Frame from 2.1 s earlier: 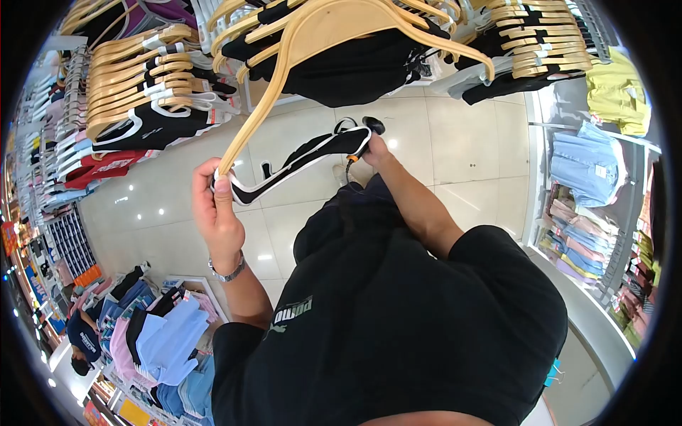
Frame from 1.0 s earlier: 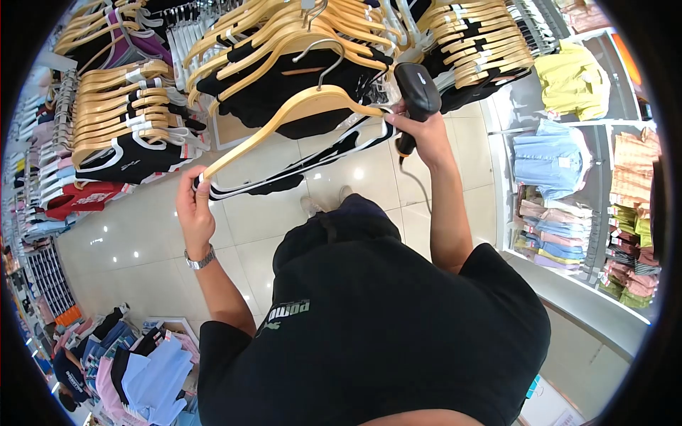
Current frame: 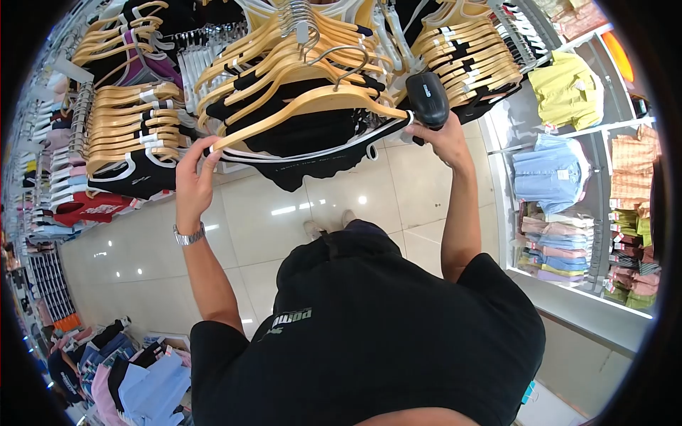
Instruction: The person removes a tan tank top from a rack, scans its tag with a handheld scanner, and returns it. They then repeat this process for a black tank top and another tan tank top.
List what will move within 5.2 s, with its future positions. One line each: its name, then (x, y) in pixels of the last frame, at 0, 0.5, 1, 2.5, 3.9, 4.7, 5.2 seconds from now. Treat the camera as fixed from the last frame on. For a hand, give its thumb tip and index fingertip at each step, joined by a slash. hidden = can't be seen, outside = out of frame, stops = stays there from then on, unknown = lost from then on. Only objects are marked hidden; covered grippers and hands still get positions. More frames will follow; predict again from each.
black handheld barcode scanner: (427, 102) (420, 92) (412, 92) (415, 98) (417, 102) stops
black tank top with white trim and lettering: (314, 166) (311, 155) (303, 154) stops
wooden hanger: (332, 98) (325, 63) (306, 71) stops
left hand: (217, 152)/(218, 141) (229, 129)/(230, 112) (225, 139)/(223, 125) (218, 136)/(221, 127) (210, 136)/(216, 127) stops
right hand: (406, 128)/(416, 116) (401, 111)/(413, 110) (399, 113)/(406, 112) stops

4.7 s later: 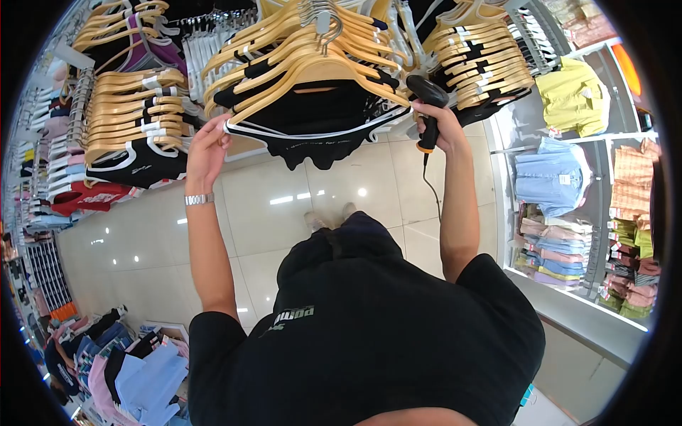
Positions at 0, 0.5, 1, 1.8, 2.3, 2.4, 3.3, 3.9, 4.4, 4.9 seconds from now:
black handheld barcode scanner: (427, 100) (428, 102) (432, 111) (392, 187) (396, 204) (396, 209) (404, 242) (414, 249) (428, 243) (437, 235)
black tank top with white trim and lettering: (317, 148) (316, 148) (316, 148) (310, 154) (328, 185) (329, 191) (344, 221) (344, 226) (351, 230) (352, 231)
left hand: (219, 125)/(229, 115) (218, 125)/(229, 115) (206, 128)/(213, 120) (326, 178)/(320, 169) (334, 227)/(341, 220) (334, 234)/(343, 224) (328, 262)/(334, 248) (315, 257)/(313, 259) (305, 278)/(310, 273) (292, 273)/(300, 267)
right hand: (416, 106)/(417, 104) (415, 108)/(418, 106) (420, 111)/(419, 105) (386, 200)/(382, 192) (392, 216)/(386, 208) (392, 221)/(387, 215) (402, 253)/(393, 247) (413, 264)/(402, 252) (426, 259)/(411, 235) (434, 250)/(421, 224)

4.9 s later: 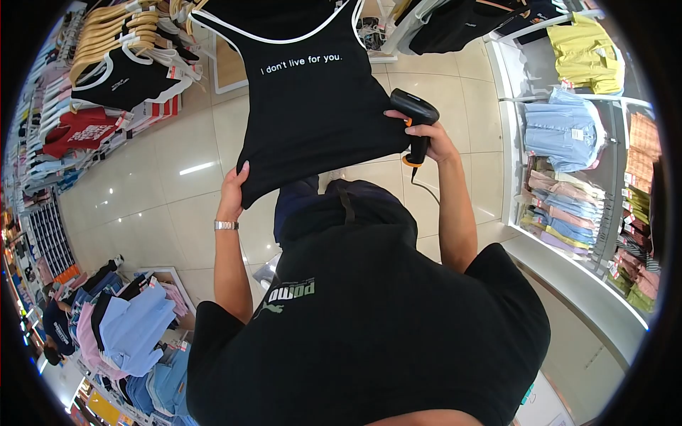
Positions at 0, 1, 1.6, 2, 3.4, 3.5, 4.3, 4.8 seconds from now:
black handheld barcode scanner: (417, 116) (397, 119) (409, 110) (374, 112) (369, 144) (362, 156) (350, 164) (349, 164)
black tank top with white trim and lettering: (311, 106) (312, 97) (307, 101) (307, 88) (299, 58) stops
left hand: (245, 161)/(258, 158) (255, 150)/(268, 143) (232, 142)/(242, 140) (283, 139)/(266, 126) (314, 114)/(319, 122) (311, 112)/(318, 119) (307, 113)/(314, 122) (308, 114)/(314, 124)
right hand: (413, 132)/(397, 104) (396, 140)/(379, 110) (406, 124)/(393, 98) (368, 133)/(360, 111) (364, 169)/(366, 168) (358, 179)/(363, 181) (347, 188)/(360, 190) (347, 187)/(361, 193)

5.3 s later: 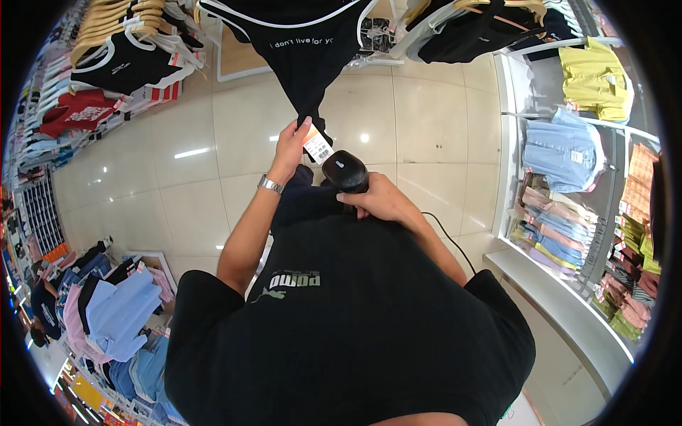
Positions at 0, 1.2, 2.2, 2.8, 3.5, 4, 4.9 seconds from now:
black handheld barcode scanner: (346, 174) (372, 50) outside (442, 42) (576, 127) (603, 69) hidden
black tank top with white trim and lettering: (304, 59) (295, 28) (278, 17) (319, 41) (440, 65) outside outside
wooden hanger: hidden outside outside outside (523, 3) hidden hidden
left hand: (310, 117)/(313, 130) (281, 65)/(272, 54) outside outside outside unknown
right hand: (342, 198)/(353, 201) (349, 64)/(355, 67) outside (421, 81)/(423, 44) (553, 136)/(555, 117) (579, 64)/(582, 56) unknown

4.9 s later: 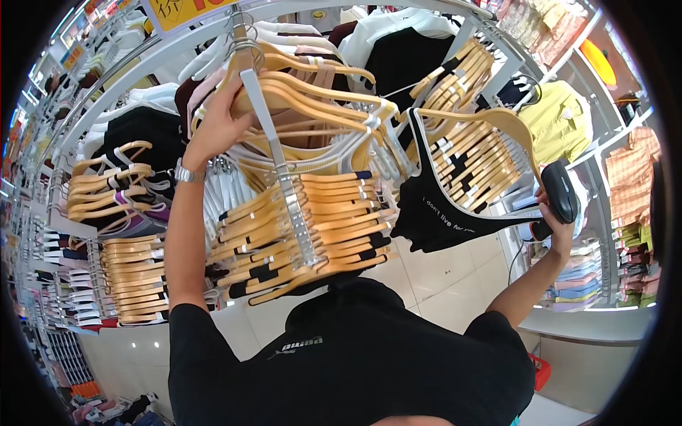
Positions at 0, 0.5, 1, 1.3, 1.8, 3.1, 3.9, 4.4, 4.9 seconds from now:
black handheld barcode scanner: (558, 194) (543, 143) (534, 117) (518, 87) (518, 68) (360, 41) (350, 71) (357, 70) (380, 44)
black tank top with white trim and lettering: (437, 216) (431, 197) (428, 187) (421, 174) (405, 143) hidden hidden hidden hidden
wooden hanger: (505, 121) (475, 86) (456, 65) (427, 40) (430, 16) (272, 55) (269, 49) stops
tan tank top on wooden hanger: (309, 106) (309, 106) (309, 106) (309, 106) (309, 106) (309, 106) (309, 106) (309, 106) (319, 79)
bunch of wooden hangers with white-trimmed yellow tops: (298, 112) (295, 112) (299, 113) (297, 114) (294, 114) (281, 107) (278, 109) stops
left hand: (252, 113)/(259, 72) (250, 112)/(256, 74) (247, 110)/(259, 71) (246, 112)/(262, 73) (244, 111)/(262, 72) (225, 114)/(228, 117) (215, 125)/(212, 141) (230, 113)/(235, 110) (216, 117)/(223, 124)
right hand: (540, 208)/(543, 189) (531, 161)/(530, 149) (523, 135)/(521, 122) (504, 108)/(503, 97) (506, 85)/(500, 67) (362, 67)/(347, 51) (353, 94)/(349, 86) (363, 96)/(350, 81) (379, 69)/(366, 56)

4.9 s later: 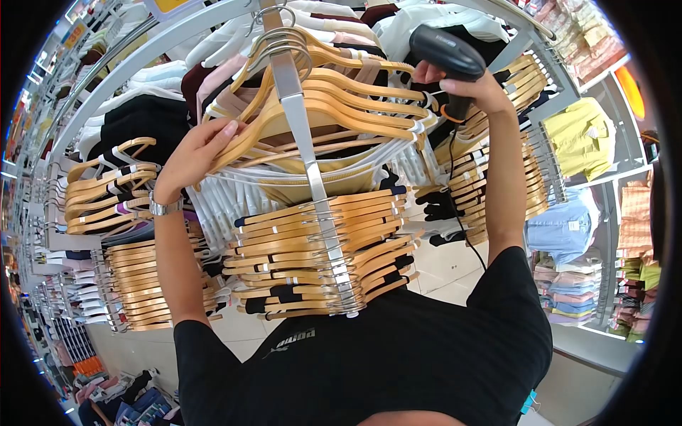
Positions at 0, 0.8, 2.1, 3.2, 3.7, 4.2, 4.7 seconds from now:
black handheld barcode scanner: (450, 59) (450, 82) (491, 47) outside (587, 22) hidden hidden
tan tank top on wooden hanger: (357, 75) (370, 81) (374, 78) (366, 59) (433, 63) (506, 129) (546, 210)
bunch of wooden hangers with white-trimmed yellow tops: (309, 115) (325, 119) (325, 117) (325, 115) (332, 115) (322, 119) (325, 116)
left hand: (233, 125)/(242, 129) (286, 141)/(280, 100) (282, 142)/(279, 104) (279, 143)/(278, 103) (280, 141)/(276, 99) (278, 146)/(276, 103) (253, 103)/(265, 101)
right hand: (444, 91)/(429, 69) (443, 79)/(429, 79) (465, 55)/(487, 34) outside (552, 21)/(559, 13) unknown

